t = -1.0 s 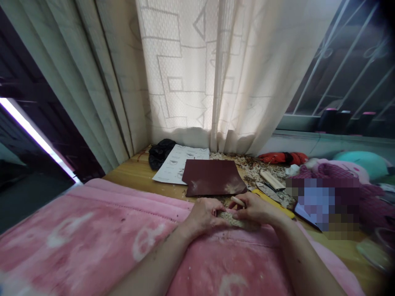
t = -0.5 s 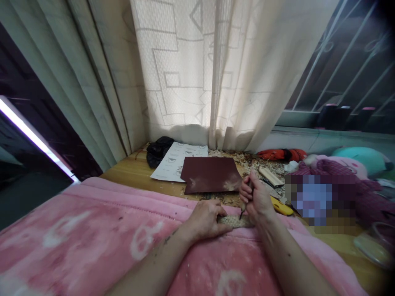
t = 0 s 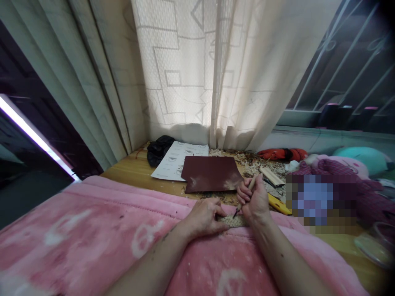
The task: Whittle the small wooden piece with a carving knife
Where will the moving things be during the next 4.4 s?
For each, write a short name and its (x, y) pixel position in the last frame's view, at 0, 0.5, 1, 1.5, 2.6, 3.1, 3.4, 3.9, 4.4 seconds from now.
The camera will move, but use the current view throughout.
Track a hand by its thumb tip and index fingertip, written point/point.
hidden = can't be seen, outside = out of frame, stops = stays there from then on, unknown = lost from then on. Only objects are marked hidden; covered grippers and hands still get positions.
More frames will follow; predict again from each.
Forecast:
wooden-handled carving knife: (245, 197) (242, 197) (238, 198) (237, 197) (242, 199) stops
left hand: (228, 229)/(225, 221) (229, 229)/(225, 219) (228, 229)/(220, 225) (228, 229)/(219, 227) (229, 231)/(225, 224) (230, 231)/(226, 222) (230, 231)/(224, 220) stops
right hand: (260, 174)/(249, 185) (259, 176)/(250, 192) (251, 178)/(245, 195) (244, 177)/(244, 196) (253, 178)/(248, 194) (262, 177)/(253, 195) (256, 177)/(251, 194) (254, 176)/(250, 192) (258, 177)/(254, 192)

